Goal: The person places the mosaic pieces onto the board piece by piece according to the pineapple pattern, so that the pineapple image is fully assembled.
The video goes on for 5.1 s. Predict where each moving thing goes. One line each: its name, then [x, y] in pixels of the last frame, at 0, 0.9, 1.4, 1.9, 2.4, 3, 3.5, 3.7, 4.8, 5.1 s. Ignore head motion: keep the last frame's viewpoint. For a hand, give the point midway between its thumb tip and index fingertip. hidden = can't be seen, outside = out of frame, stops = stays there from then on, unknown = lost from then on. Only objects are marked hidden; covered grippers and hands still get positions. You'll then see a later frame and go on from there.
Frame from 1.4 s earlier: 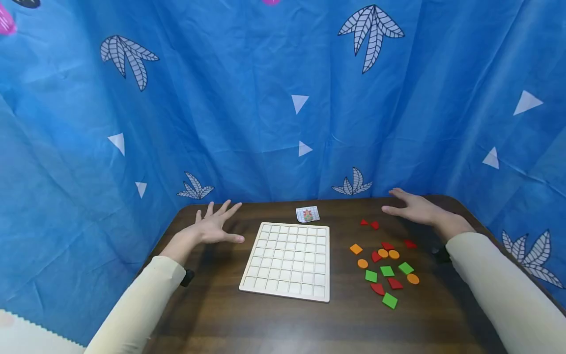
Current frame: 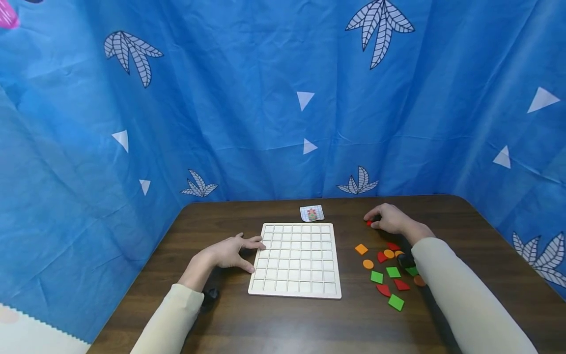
red triangle piece: [369, 223] [365, 223] [339, 217] [308, 224] [297, 235] stops
right hand: [370, 224] [367, 225] [340, 218] [309, 228] [297, 237] [296, 239] [298, 237] [298, 235] [361, 233] [381, 234]

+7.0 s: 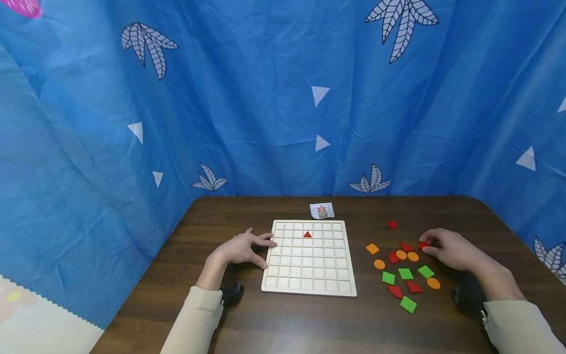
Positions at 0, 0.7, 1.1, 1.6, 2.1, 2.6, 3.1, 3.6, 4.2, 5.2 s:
red quarter-circle piece: [424, 245] [422, 245] [421, 246] [407, 236] [368, 227] [332, 229] [305, 238] [298, 241] stops
right hand: [426, 249] [426, 249] [427, 251] [411, 241] [372, 231] [335, 233] [307, 242] [301, 244] [301, 244] [327, 244]

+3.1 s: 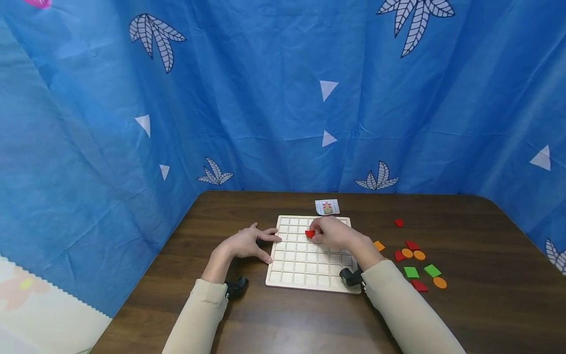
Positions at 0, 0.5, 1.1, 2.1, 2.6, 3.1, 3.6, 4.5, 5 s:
orange square piece: [378, 246] [378, 246] [378, 246] [378, 246] [378, 246] [378, 246] [375, 245] [346, 233] [320, 234]
right hand: [312, 238] [306, 240] [305, 240] [332, 240] [365, 245] [381, 249] [379, 249] [346, 235] [321, 236]

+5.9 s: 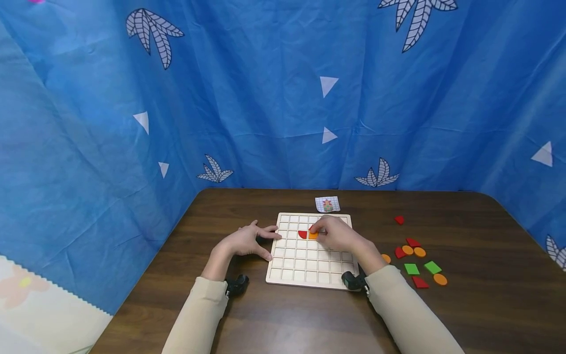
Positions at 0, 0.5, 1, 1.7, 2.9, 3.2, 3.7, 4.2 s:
red quarter-circle piece: [413, 242] [413, 242] [413, 242] hidden [420, 244] [424, 244] [422, 240] [398, 229]
right hand: [315, 237] [314, 238] [327, 234] [376, 236] [423, 247] [425, 249] [423, 245] [397, 234]

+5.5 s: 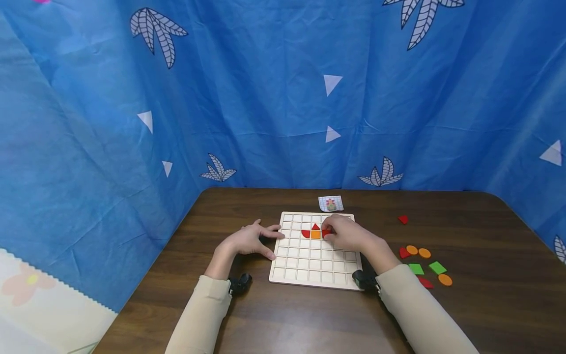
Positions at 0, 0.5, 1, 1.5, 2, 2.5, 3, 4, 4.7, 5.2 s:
red quarter-circle piece: [404, 253] [404, 253] [404, 253] [404, 253] [404, 253] [404, 253] [404, 254] [366, 240] [325, 239] [308, 241]
right hand: [324, 238] [325, 238] [325, 237] [335, 236] [369, 244] [401, 252] [402, 258] [365, 244] [324, 242] [307, 244]

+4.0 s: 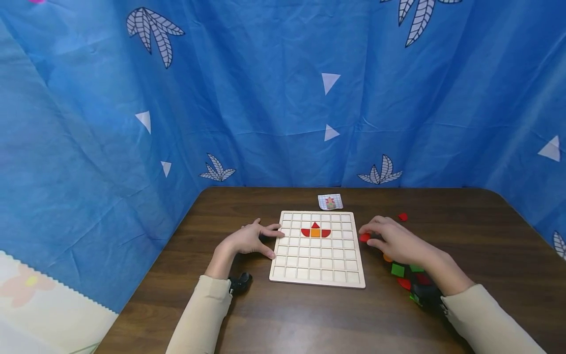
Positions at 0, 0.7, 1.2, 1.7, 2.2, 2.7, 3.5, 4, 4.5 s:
red quarter-circle piece: [365, 238] [324, 237] [308, 240] stops
right hand: [365, 241] [324, 241] [306, 243] [306, 247] [308, 246] [327, 250] [384, 249] [413, 258] [430, 264]

